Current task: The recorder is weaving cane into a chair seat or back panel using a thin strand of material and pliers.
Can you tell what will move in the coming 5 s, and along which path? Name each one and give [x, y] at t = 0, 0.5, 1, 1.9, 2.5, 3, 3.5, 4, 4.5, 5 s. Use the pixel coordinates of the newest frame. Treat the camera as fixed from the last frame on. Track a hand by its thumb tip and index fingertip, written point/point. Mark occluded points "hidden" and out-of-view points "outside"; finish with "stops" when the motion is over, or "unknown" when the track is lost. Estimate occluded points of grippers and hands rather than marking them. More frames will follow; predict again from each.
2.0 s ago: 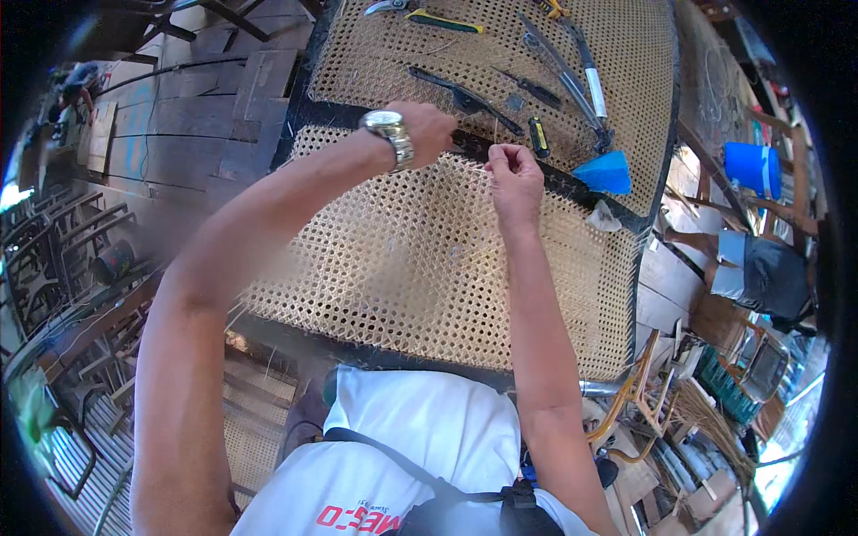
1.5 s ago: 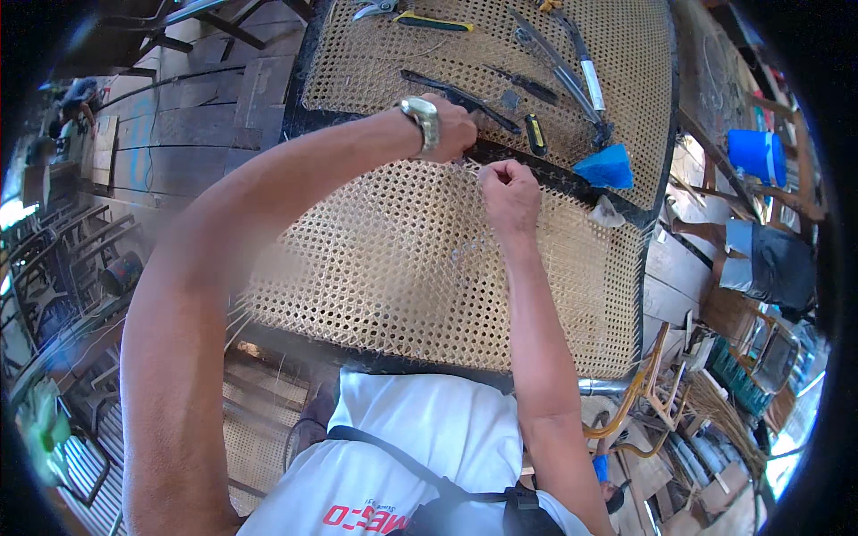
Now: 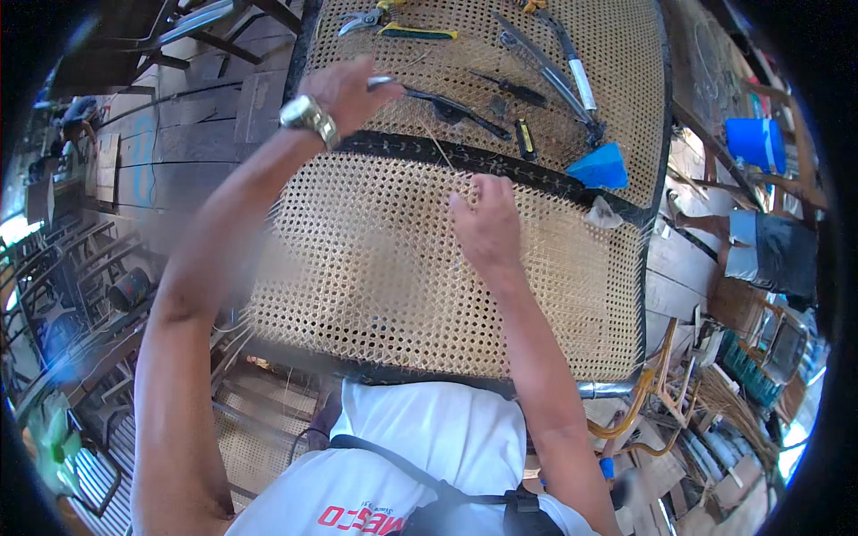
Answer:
yellow and green pruning shears: [383, 21] [383, 21] [383, 21] [383, 21] outside [605, 351] [500, 267] [478, 202] [503, 236] [576, 198]
small metal weaving tool: [379, 82] [470, 151] [439, 119] [395, 186] [362, 242] [381, 166] [397, 112] [399, 113] [428, 137] [457, 165]
thin cane strand: [442, 153] [442, 153] [442, 153] [442, 153] hidden hidden [441, 155] [437, 150] [448, 165] [454, 166]
left hand: [401, 88]/[372, 80] [454, 161]/[446, 155] [441, 145]/[425, 135] [309, 370]/[308, 371] [377, 246]/[371, 245] [451, 132]/[432, 141] [424, 129]/[416, 138] [432, 126]/[423, 134] [338, 98]/[357, 123] [437, 171]/[445, 160]
right hand: [463, 193]/[478, 180] [481, 198]/[494, 185] [592, 181]/[605, 177] [480, 58]/[500, 36] [454, 23]/[457, 14] [633, 400]/[600, 318] [521, 276]/[491, 266] [493, 193]/[469, 206] [501, 267]/[508, 224] [474, 203]/[488, 179]

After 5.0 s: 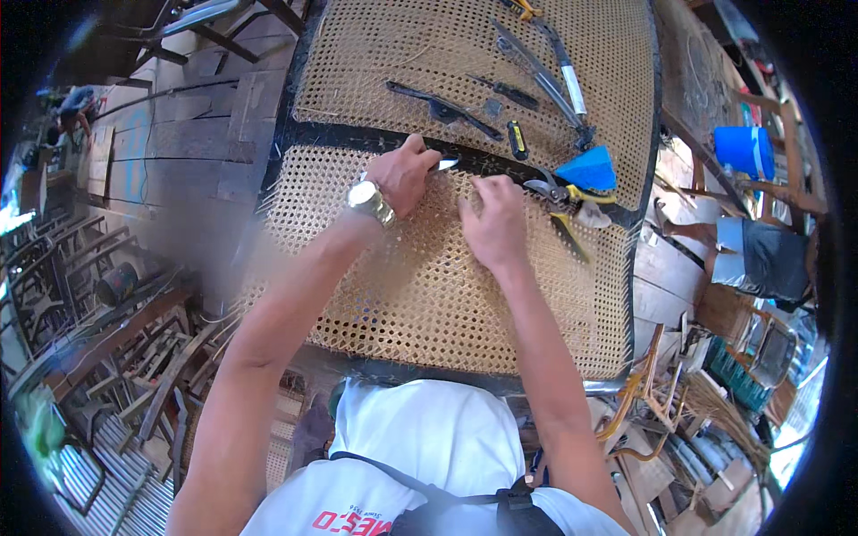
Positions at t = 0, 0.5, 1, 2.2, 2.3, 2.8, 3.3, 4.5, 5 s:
small metal weaving tool: [446, 163] [445, 140] hidden [284, 216] [281, 219] [292, 226] [328, 247] [544, 348] [514, 371]
thin cane strand: [444, 164] [449, 166] hidden hidden hidden hidden hidden [571, 374] [584, 393]
left hand: [427, 169]/[435, 159] [437, 162]/[429, 165] [379, 140]/[360, 148] [297, 229]/[285, 242] [293, 230]/[283, 244] [308, 233]/[295, 242] [351, 260]/[332, 265] [536, 363]/[538, 338] [472, 386]/[468, 362]
right hand: [462, 200]/[477, 178] [451, 171]/[452, 170] [459, 171]/[465, 173] [472, 172]/[470, 169] [474, 167]/[472, 165] [472, 165]/[478, 163] [469, 157]/[474, 155] [572, 405]/[567, 409] [581, 256]/[596, 241]

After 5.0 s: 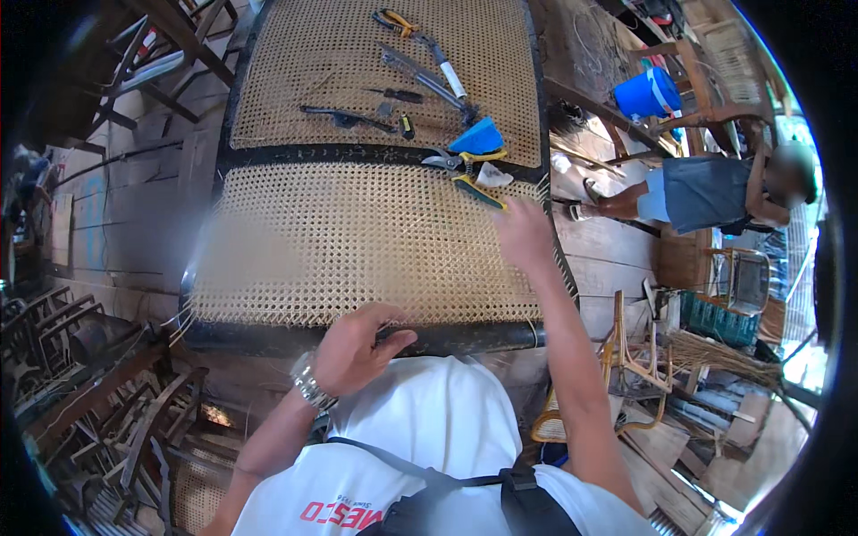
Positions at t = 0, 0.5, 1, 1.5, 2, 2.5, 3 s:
yellow and green pruning shears: [464, 167] [508, 166] [632, 294] [574, 347] [564, 338] stops
small metal weaving tool: [455, 325] [424, 352] [512, 344] [503, 341] stops
left hand: [410, 338]/[401, 317] [452, 356]/[442, 349] [542, 345]/[530, 336] [526, 339]/[525, 342] stops
right hand: [496, 213]/[508, 198] [529, 189]/[526, 188] [644, 311]/[617, 274] [579, 348]/[566, 351] [568, 342]/[549, 338] unknown

